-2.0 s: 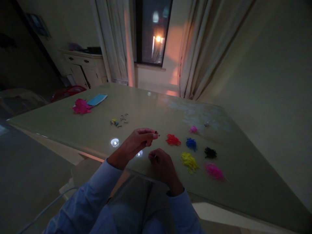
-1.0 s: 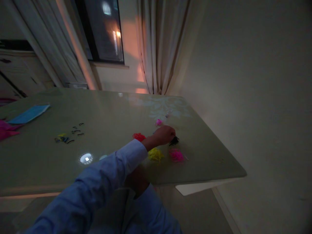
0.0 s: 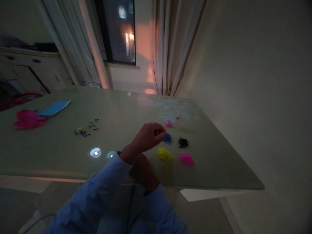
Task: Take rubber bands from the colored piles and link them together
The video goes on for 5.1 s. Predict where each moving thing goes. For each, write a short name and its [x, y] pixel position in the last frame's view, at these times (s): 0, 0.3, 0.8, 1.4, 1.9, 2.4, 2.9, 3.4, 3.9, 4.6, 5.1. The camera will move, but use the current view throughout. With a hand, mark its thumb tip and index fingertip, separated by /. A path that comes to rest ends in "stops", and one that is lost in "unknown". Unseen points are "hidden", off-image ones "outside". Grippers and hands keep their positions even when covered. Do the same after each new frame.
black rubber band: [96, 129] [96, 129] [96, 129] [96, 129] [97, 130] [101, 128] [139, 140] [176, 140] [190, 142] hidden hidden
left hand: [164, 133]/[165, 136] [117, 144]/[117, 148] [96, 146]/[99, 149] [90, 144]/[93, 145] [89, 144]/[93, 145] [87, 144]/[89, 144] [92, 143]/[94, 143] [93, 144]/[95, 143] [95, 143]/[96, 144] stops

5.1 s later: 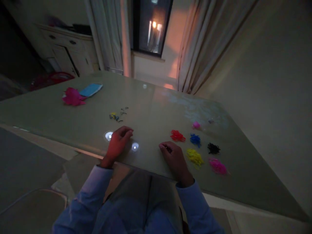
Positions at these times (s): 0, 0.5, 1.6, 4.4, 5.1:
black rubber band: [120, 121] hidden [129, 113] hidden hidden
left hand: [132, 131]/[133, 132] [123, 127]/[126, 127] [128, 115]/[127, 118] [199, 137]/[199, 140] [134, 128]/[133, 130]

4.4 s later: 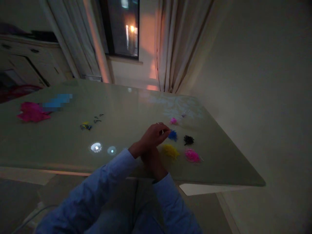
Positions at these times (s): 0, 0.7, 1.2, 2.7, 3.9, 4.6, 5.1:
black rubber band: [97, 121] [97, 121] [97, 121] [99, 121] [102, 119] [144, 124] [172, 129]
left hand: [169, 132]/[170, 135] [106, 135]/[106, 137] [105, 135]/[108, 138] [105, 134]/[110, 134] [102, 133]/[107, 134] [105, 135]/[107, 135] [108, 135]/[108, 134]

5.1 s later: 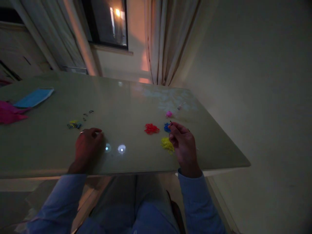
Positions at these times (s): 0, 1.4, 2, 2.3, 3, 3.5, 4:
black rubber band: [171, 122] [189, 130] hidden hidden hidden hidden hidden
left hand: [101, 133]/[101, 132] [102, 133]/[101, 133] [103, 133]/[102, 133] [100, 133]/[103, 132] [81, 129]/[85, 127] [71, 125]/[75, 127] [70, 123]/[73, 124]
right hand: [171, 127]/[172, 124] [189, 131]/[188, 129] [178, 133]/[177, 132] [139, 150]/[136, 149] [133, 148]/[132, 148] stops

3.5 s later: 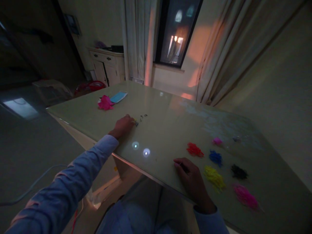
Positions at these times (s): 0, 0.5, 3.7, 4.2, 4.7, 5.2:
yellow rubber band: hidden [136, 121] [211, 171] hidden hidden hidden
left hand: [134, 122]/[134, 124] [136, 121]/[135, 122] [208, 170]/[210, 174] [199, 156]/[199, 155] [157, 147]/[158, 148] [158, 150]/[160, 151]

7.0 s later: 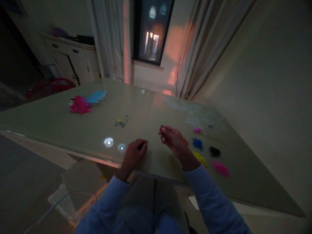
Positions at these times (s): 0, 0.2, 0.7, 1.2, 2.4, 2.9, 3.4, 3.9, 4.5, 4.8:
black rubber band: [161, 127] [178, 133] [193, 143] [198, 144] [223, 152] [221, 151] hidden hidden hidden hidden
left hand: [147, 143]/[148, 144] [147, 144]/[148, 144] [148, 144]/[147, 144] [148, 143]/[146, 144] [147, 145]/[145, 144] [147, 144]/[145, 144] [147, 145]/[145, 144] [148, 145]/[147, 144] [129, 130]/[129, 128] [121, 128]/[121, 127]
right hand: [161, 129]/[161, 130] [178, 135]/[176, 135] [193, 144]/[194, 150] [198, 146]/[198, 151] [223, 153]/[219, 153] [222, 151]/[219, 151] [224, 151]/[222, 151] [177, 160]/[174, 160] [170, 156]/[167, 157] [170, 156]/[167, 158]

